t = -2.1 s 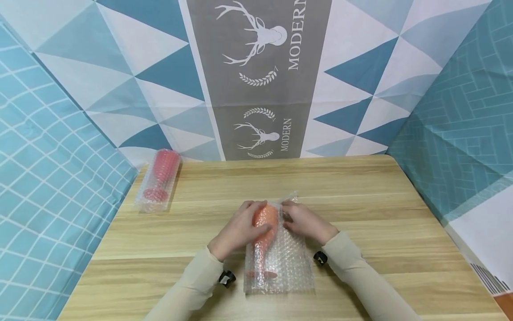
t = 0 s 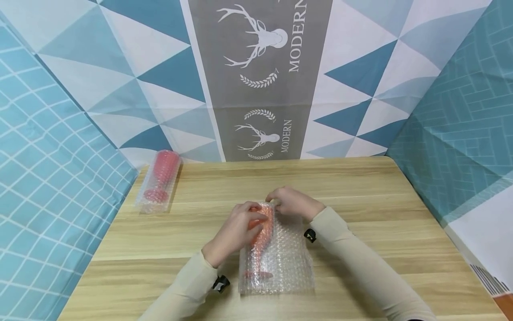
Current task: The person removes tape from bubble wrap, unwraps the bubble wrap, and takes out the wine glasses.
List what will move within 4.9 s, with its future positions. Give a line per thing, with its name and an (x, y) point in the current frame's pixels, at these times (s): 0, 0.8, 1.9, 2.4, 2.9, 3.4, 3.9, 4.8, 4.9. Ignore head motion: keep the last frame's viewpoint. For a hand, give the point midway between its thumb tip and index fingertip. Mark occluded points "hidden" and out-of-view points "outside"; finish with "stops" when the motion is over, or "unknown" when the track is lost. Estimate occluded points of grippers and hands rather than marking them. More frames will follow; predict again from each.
right hand: (266, 208) (262, 204) stops

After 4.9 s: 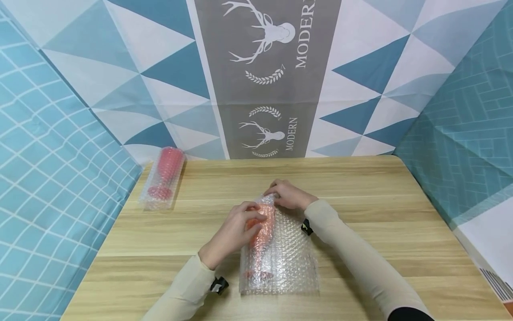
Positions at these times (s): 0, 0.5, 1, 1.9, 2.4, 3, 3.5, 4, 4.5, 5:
clear bubble wrap sheet: (278, 248) (279, 247) (278, 247) (279, 245) (272, 245) (257, 242) stops
left hand: (259, 225) (260, 225) (256, 226) (253, 193) (239, 188) (212, 192) (202, 198) (201, 206) (213, 213) (220, 245)
right hand: (264, 199) (268, 200) (268, 211) (268, 210) (268, 210) (267, 210) (268, 210) (270, 211) (270, 212) (272, 221)

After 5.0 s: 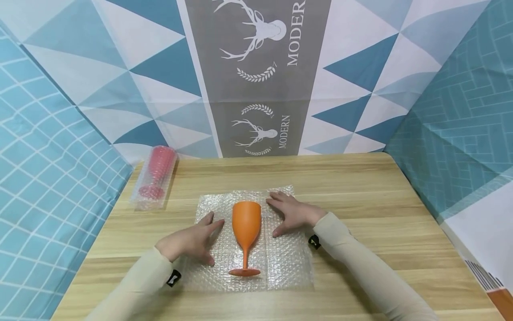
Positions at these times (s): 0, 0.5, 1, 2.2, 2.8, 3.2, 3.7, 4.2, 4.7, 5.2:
orange wine glass: (247, 232) (247, 232) (247, 232) (247, 227) (250, 227) (247, 222) (249, 211) (271, 190) (291, 176) (304, 170)
right hand: (265, 219) (261, 225) (257, 209) (245, 248) (244, 260) (244, 251) (248, 236) (266, 210) (283, 192) (295, 183)

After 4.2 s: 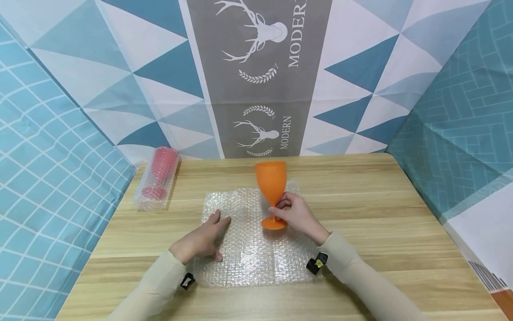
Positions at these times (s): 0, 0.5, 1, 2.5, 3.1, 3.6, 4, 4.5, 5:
orange wine glass: (273, 190) (292, 176) (305, 170) (347, 156) (356, 152) (360, 152) (364, 151) (368, 150) (369, 149)
right hand: (268, 210) (284, 192) (296, 184) (336, 167) (345, 163) (351, 162) (355, 162) (359, 160) (359, 159)

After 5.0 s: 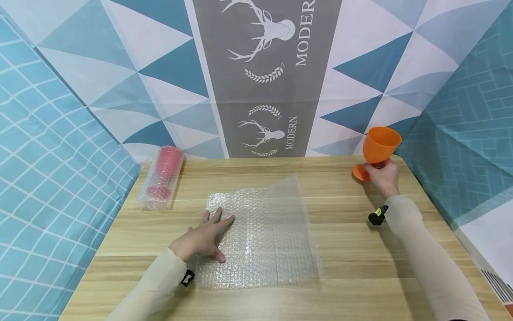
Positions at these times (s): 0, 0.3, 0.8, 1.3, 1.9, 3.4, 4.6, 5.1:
orange wine glass: (378, 151) (371, 150) (365, 151) (356, 150) (336, 150) (302, 146) (291, 148) (289, 147)
right hand: (368, 161) (361, 160) (356, 162) (347, 161) (328, 160) (295, 156) (287, 160) (286, 162)

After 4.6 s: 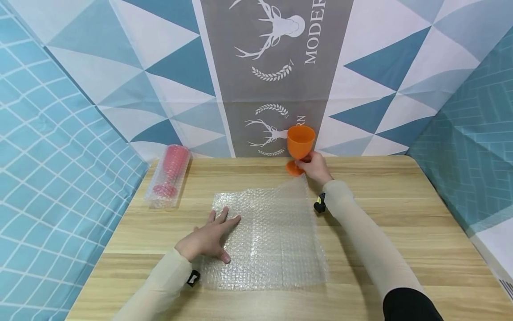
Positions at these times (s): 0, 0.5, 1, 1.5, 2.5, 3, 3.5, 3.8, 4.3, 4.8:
clear bubble wrap sheet: (264, 235) (264, 235) (264, 235) (264, 235) (264, 235) (264, 236) (265, 232) (268, 226) (274, 213) (272, 211)
left hand: (229, 241) (229, 240) (229, 241) (229, 241) (228, 240) (229, 241) (226, 238) (215, 223) (210, 232) (224, 247)
right hand: (294, 160) (293, 162) (304, 176) (317, 199) (320, 233) (309, 244) (313, 246) (318, 242) (323, 235) (321, 234)

